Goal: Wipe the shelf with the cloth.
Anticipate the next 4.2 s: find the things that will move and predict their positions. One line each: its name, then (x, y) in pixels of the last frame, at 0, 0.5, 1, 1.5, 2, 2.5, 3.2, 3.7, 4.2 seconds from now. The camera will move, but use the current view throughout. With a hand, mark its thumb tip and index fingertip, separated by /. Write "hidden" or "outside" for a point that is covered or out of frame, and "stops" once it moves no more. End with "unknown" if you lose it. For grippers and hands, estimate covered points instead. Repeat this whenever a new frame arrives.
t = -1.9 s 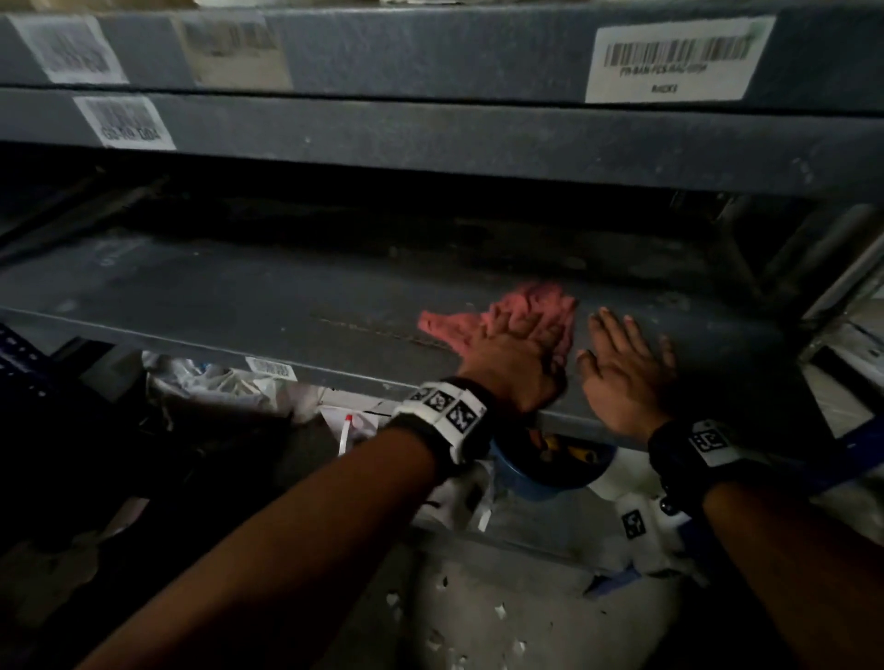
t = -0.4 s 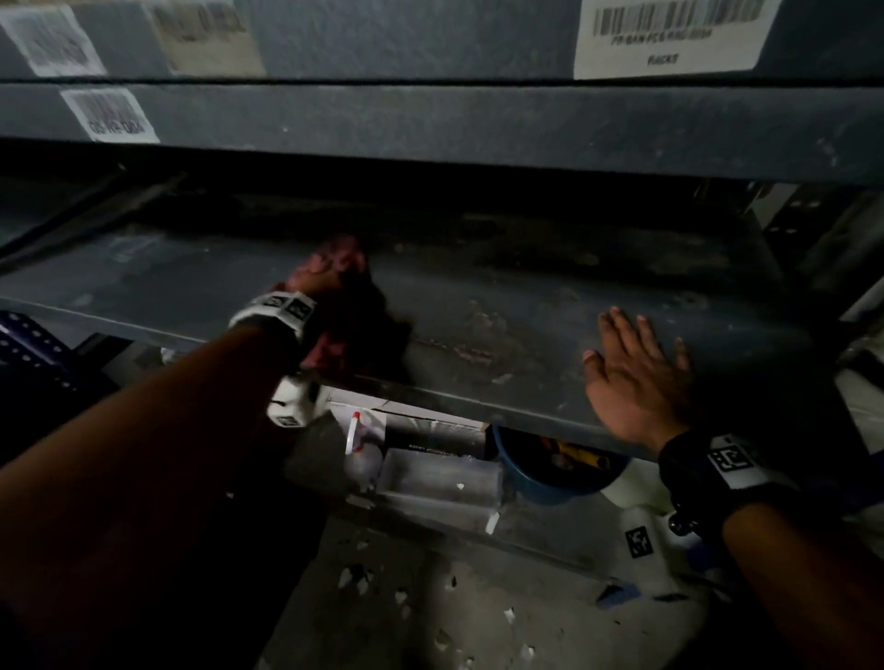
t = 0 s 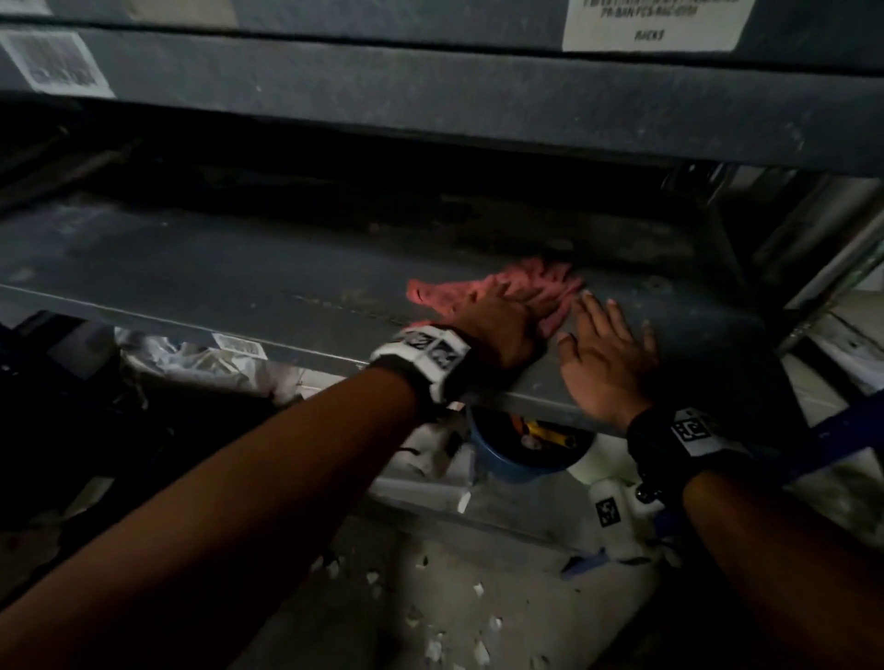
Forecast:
red cloth: (503, 298) (487, 323) (488, 349) (491, 345) (552, 353) (689, 386) (705, 373) (522, 293) (693, 333)
left hand: (551, 339)/(562, 291) (550, 360)/(540, 304) (386, 299)/(390, 270) (387, 299)/(392, 271) (412, 307)/(407, 276) (484, 321)/(484, 286) stops
right hand: (566, 331)/(577, 296) (565, 332)/(577, 296) (564, 333)/(574, 301) (460, 340)/(449, 317) (514, 356)/(512, 320) (636, 354)/(664, 347) (674, 341)/(687, 327) (465, 303)/(466, 259) (609, 368)/(627, 321)

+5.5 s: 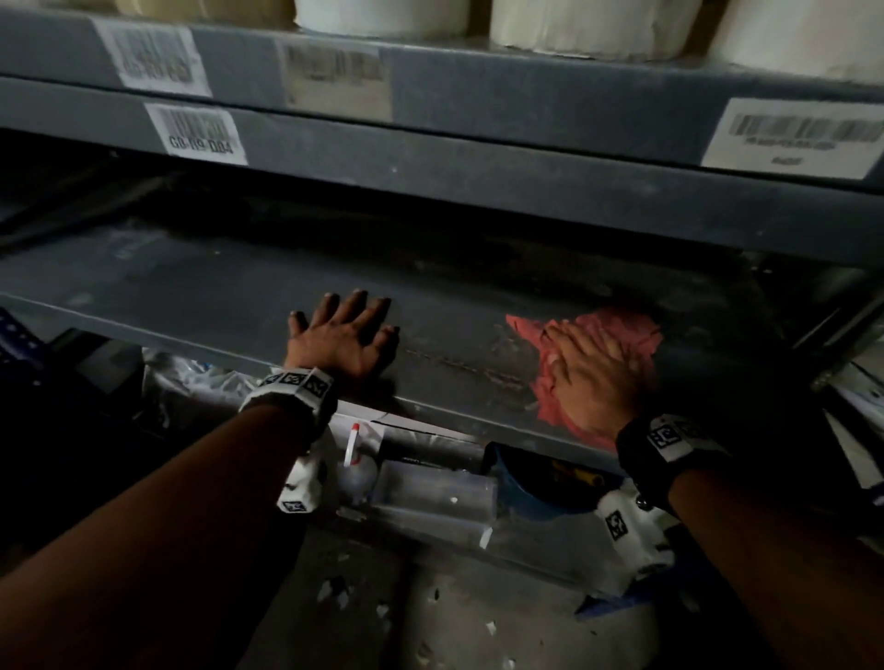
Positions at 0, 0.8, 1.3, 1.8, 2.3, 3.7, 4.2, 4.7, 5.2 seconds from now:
red cloth: (591, 359) (564, 347) (413, 353) (432, 349) (271, 298) (98, 244) (150, 243) (112, 269) (95, 266)
left hand: (394, 331)/(386, 294) (389, 327)/(383, 292) (372, 329)/(363, 296) (469, 346)/(466, 303) (297, 306)/(282, 259) (137, 255)/(142, 235) (188, 267)/(202, 221) (151, 290)/(166, 245) (119, 279)/(135, 255)
right hand: (553, 354)/(549, 329) (522, 336)/(524, 300) (440, 313)/(453, 287) (488, 357)/(505, 330) (491, 358)/(505, 329) (264, 303)/(285, 275) stops

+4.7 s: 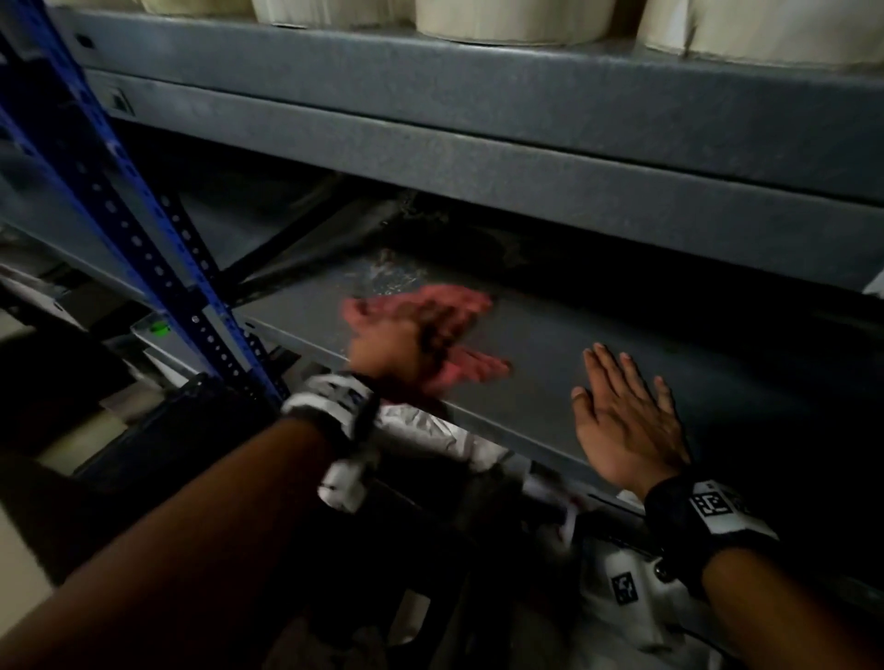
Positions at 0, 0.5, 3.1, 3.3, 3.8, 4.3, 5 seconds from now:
red cloth: (425, 329) (390, 317) (301, 258) (390, 297) (390, 314) (410, 343) (305, 325)
left hand: (474, 361)/(473, 302) (423, 338)/(419, 303) (333, 269)/(323, 254) (414, 320)/(421, 288) (410, 339)/(413, 312) (443, 365)/(425, 326) (344, 326)/(284, 309)
right hand: (584, 387)/(593, 348) (580, 386)/(591, 348) (444, 349)/(453, 307) (444, 349)/(453, 311) (443, 351)/(453, 312) (471, 380)/(471, 341) (474, 382)/(470, 341)

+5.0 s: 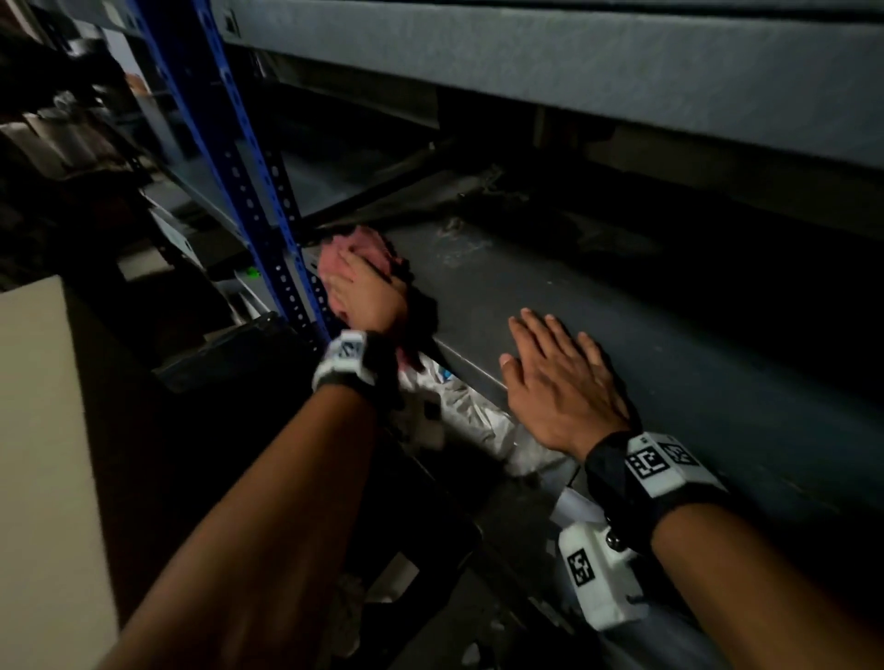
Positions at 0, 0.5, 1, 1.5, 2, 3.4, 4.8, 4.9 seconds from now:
red cloth: (359, 271) (338, 258) (358, 271) (397, 293) (447, 324) (498, 359) (711, 493) (655, 459)
left hand: (395, 278)/(344, 252) (378, 256)/(318, 246) (394, 277)/(336, 250) (433, 300)/(377, 272) (494, 342)/(437, 308) (555, 365)/(488, 329) (780, 512)/(683, 454) (721, 468)/(636, 421)
right hand: (509, 351)/(516, 311) (509, 350)/(516, 309) (511, 351)/(516, 311) (512, 352)/(516, 315) (654, 438)/(644, 380) (738, 486)/(712, 429) outside outside

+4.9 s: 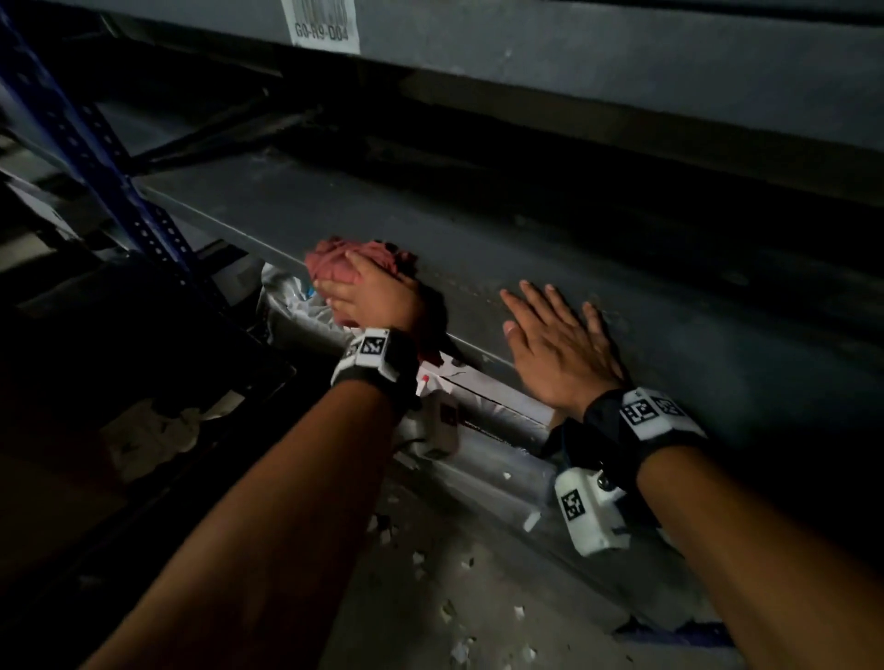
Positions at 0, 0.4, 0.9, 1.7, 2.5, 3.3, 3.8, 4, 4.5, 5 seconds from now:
red cloth: (359, 273) (359, 273) (573, 365) (580, 364) (546, 372) (587, 396) (576, 404) (616, 427) (712, 481) outside
left hand: (397, 272)/(348, 253) (396, 272)/(351, 252) (649, 400)/(578, 352) (639, 381)/(611, 329) (473, 270)/(473, 267) (467, 279)/(453, 288) (455, 314)/(442, 328) (452, 313)/(442, 319) (551, 433)/(597, 418) (550, 422)/(602, 420)
right hand: (511, 318)/(508, 285) (703, 388)/(701, 341) (709, 387)/(700, 340) (717, 386)/(705, 341) (556, 340)/(577, 312) (522, 378)/(580, 368) (539, 391)/(574, 373) (596, 417)/(636, 407) (675, 465)/(731, 438) (828, 532)/outside

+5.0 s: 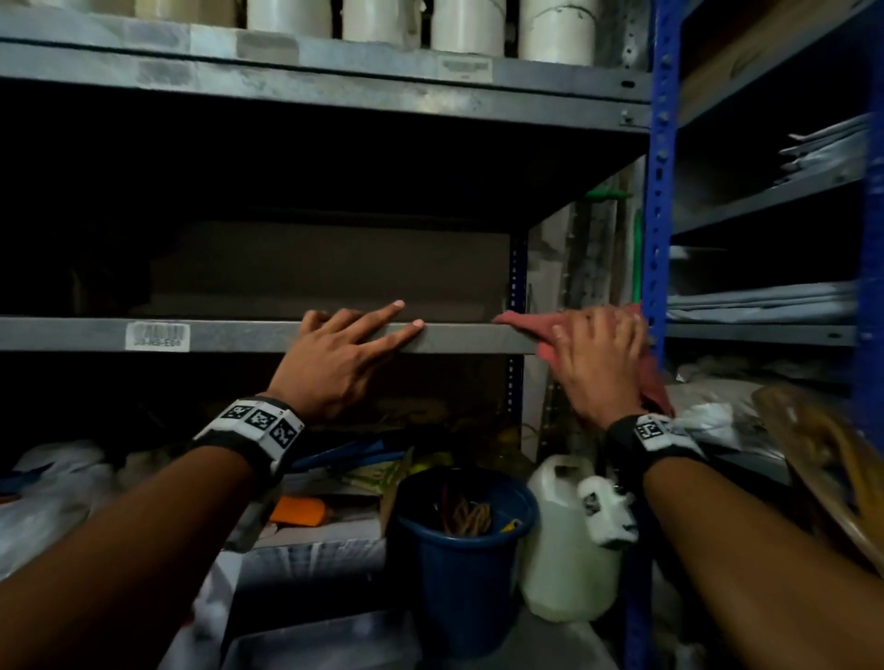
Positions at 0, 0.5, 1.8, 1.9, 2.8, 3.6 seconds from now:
red cloth: (591, 345) (592, 344) (644, 322) (642, 330) (646, 183) (647, 174)
left hand: (381, 369)/(416, 319) (394, 359)/(417, 316) (550, 329)/(538, 321) (551, 329)/(538, 322) (551, 327)/(548, 314) (549, 326)/(546, 316)
right hand: (556, 333)/(576, 331) (566, 354)/(576, 321) (644, 349)/(662, 301) (648, 355)/(661, 308) (644, 194)/(671, 139) (643, 186)/(671, 136)

